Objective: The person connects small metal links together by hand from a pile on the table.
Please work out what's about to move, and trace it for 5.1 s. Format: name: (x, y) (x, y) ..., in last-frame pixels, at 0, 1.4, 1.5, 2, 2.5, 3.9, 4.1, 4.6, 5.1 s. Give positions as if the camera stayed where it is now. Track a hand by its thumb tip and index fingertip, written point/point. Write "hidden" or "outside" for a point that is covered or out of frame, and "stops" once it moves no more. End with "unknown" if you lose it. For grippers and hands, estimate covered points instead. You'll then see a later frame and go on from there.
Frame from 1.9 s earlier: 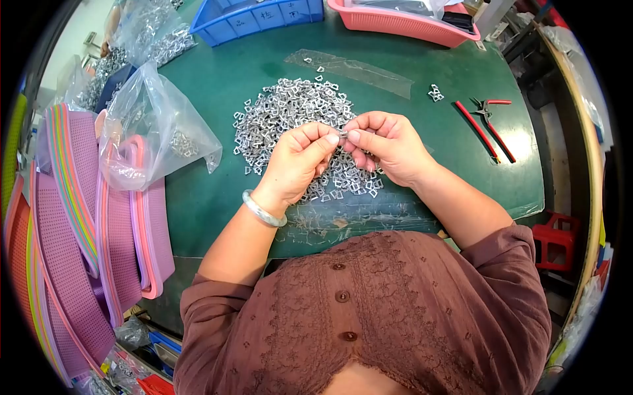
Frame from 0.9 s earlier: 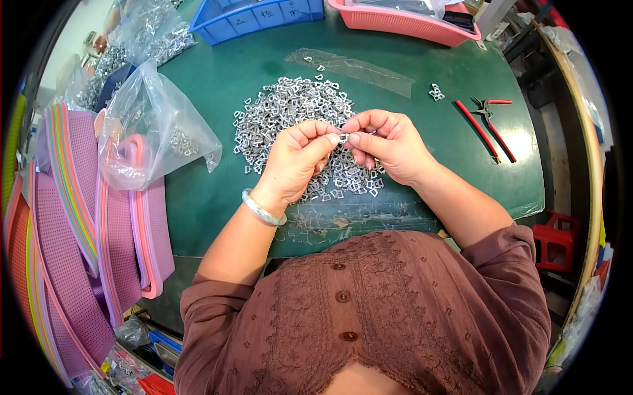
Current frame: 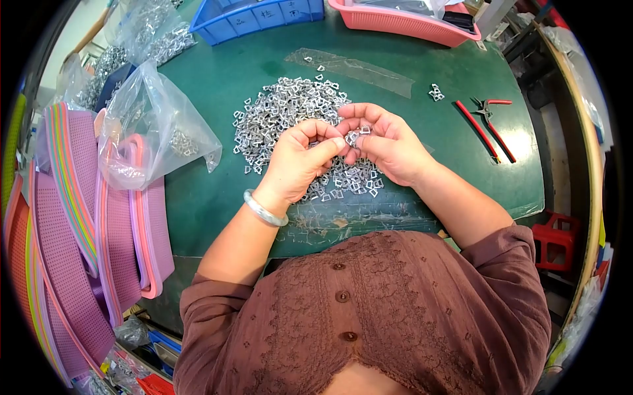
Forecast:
bunch of joined metal links: (347, 140) (341, 141) (342, 140) (325, 154) (333, 149) (338, 135) stops
handful of loose metal links: (360, 135) (363, 154) (363, 154) (366, 154) hidden (364, 155) (365, 154) (366, 153) hidden
left hand: (340, 140)/(341, 136) (336, 142)/(339, 138) (336, 140)/(339, 137) (328, 132)/(337, 139) (334, 135)/(336, 140) (330, 131)/(335, 133) (332, 133)/(337, 136) (330, 131)/(338, 143) (334, 135)/(338, 139)
right hand: (359, 140)/(342, 114) (350, 136)/(347, 143) (351, 135)/(347, 142) (349, 135)/(345, 138) (347, 137)/(342, 140) (349, 134)/(346, 140) stops

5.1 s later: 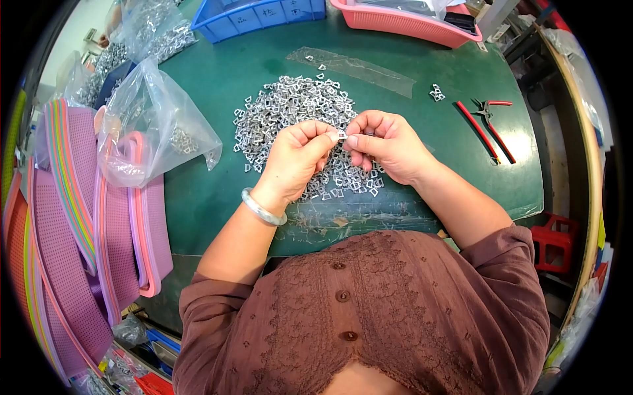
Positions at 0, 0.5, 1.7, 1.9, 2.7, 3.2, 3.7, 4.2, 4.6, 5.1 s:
bunch of joined metal links: (341, 135) (338, 135) hidden hidden (352, 145) (345, 134) stops
left hand: (335, 134)/(339, 138) (331, 131)/(334, 135) (340, 149)/(341, 146) (341, 148)/(342, 145) (344, 148)/(347, 141) (338, 138)/(338, 130) (338, 135)/(338, 128) (328, 126)/(336, 127) (331, 128)/(338, 137) (333, 131)/(339, 138)
right hand: (350, 139)/(351, 138) (352, 136)/(349, 135) (355, 130)/(339, 127) (353, 135)/(338, 127) (358, 147)/(338, 121) (354, 132)/(348, 135) (358, 132)/(354, 133) (355, 129)/(353, 135) (353, 134)/(349, 134) (352, 137)/(347, 134)

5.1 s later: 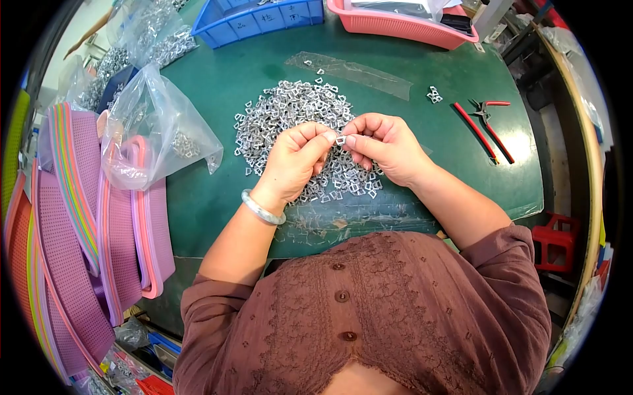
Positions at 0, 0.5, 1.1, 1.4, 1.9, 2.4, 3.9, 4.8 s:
bunch of joined metal links: (340, 140) (301, 126) (167, 126) hidden hidden hidden hidden (125, 114)
handful of loose metal links: (362, 152) (360, 151) (352, 145) (353, 141) (355, 139) (355, 138) (349, 151) hidden
left hand: (331, 134)/(337, 140) (276, 113)/(288, 110) (140, 116)/(147, 112) (146, 117)/(147, 110) (210, 90)/(211, 89) (204, 112)/(205, 107) (329, 144)/(332, 140) (310, 137)/(313, 136)
right hand: (349, 140)/(345, 137) (350, 135)/(344, 132) (352, 143)/(342, 132) (354, 142)/(343, 132) (355, 141)/(344, 133) (353, 142)/(344, 134) (352, 150)/(332, 125) (321, 132)/(320, 138)

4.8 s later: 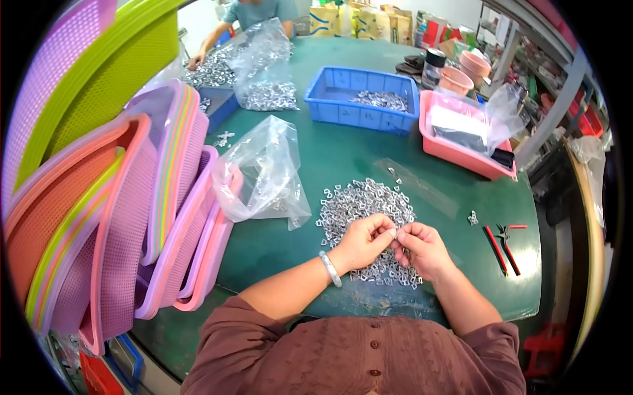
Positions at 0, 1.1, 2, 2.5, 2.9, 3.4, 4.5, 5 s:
left hand: (392, 233)/(393, 233) (399, 242)/(394, 244) (399, 247)/(400, 241) (399, 247)/(399, 241) (399, 247)/(397, 241) (395, 238)/(398, 237) (393, 236)/(395, 240) (392, 233)/(398, 240)

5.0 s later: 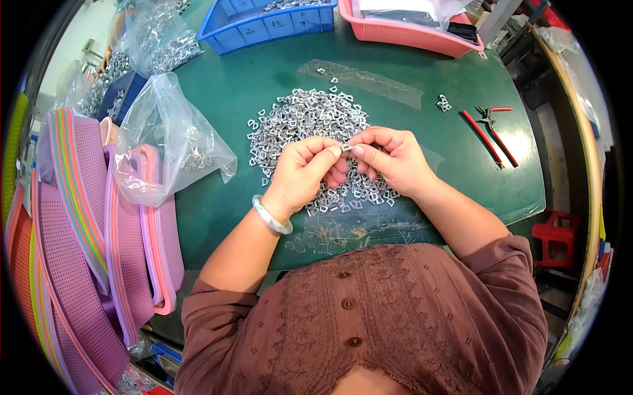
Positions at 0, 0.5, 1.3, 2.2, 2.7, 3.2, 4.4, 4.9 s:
handful of loose metal links: hidden hidden (355, 158) (371, 169) hidden hidden hidden hidden
left hand: (334, 147)/(346, 153) (333, 147)/(342, 153) (338, 158)/(341, 152) (333, 145)/(340, 151) (340, 150)/(344, 155) (341, 155)/(346, 156) (342, 161)/(338, 163) (338, 149)/(347, 153)
right hand: (356, 149)/(349, 148) (355, 149)/(347, 147) (363, 133)/(343, 134) (356, 143)/(354, 151) (357, 147)/(351, 150) (357, 150)/(355, 149) stops

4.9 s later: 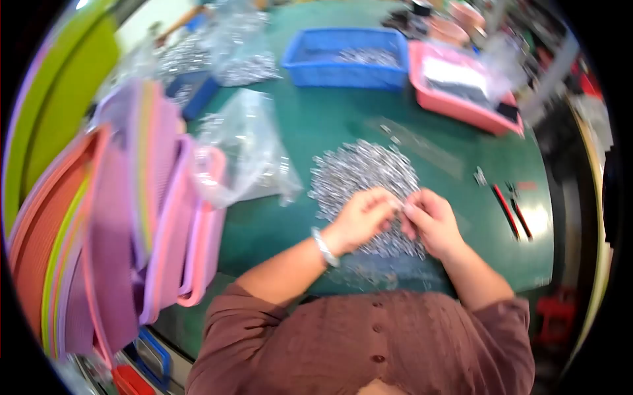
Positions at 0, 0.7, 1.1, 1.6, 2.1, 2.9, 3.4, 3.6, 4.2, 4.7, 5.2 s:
handful of loose metal links: hidden hidden (415, 208) (410, 211) (415, 221) hidden hidden hidden (415, 213) stops
small set of joined metal links: (402, 205) (400, 207) (401, 206) (403, 205) (404, 204) (401, 203) (401, 205) (400, 205) (386, 204) hidden hidden
left hand: (395, 203)/(400, 207) (394, 202)/(399, 206) (384, 198)/(391, 194) (394, 210)/(396, 207) (397, 207)/(400, 201) (392, 205)/(396, 202) (394, 206)/(396, 207) (394, 206)/(396, 207) (384, 194)/(388, 194) (401, 221)/(395, 216) (395, 212)/(392, 208)
right hand: (409, 208)/(407, 209) (408, 206)/(405, 207) (425, 187)/(412, 187) (419, 196)/(404, 193) (413, 201)/(409, 208) (411, 202)/(406, 205) (412, 201)/(404, 203) (412, 202)/(404, 203) (417, 196)/(406, 195) (416, 201)/(401, 194) (419, 196)/(405, 190)

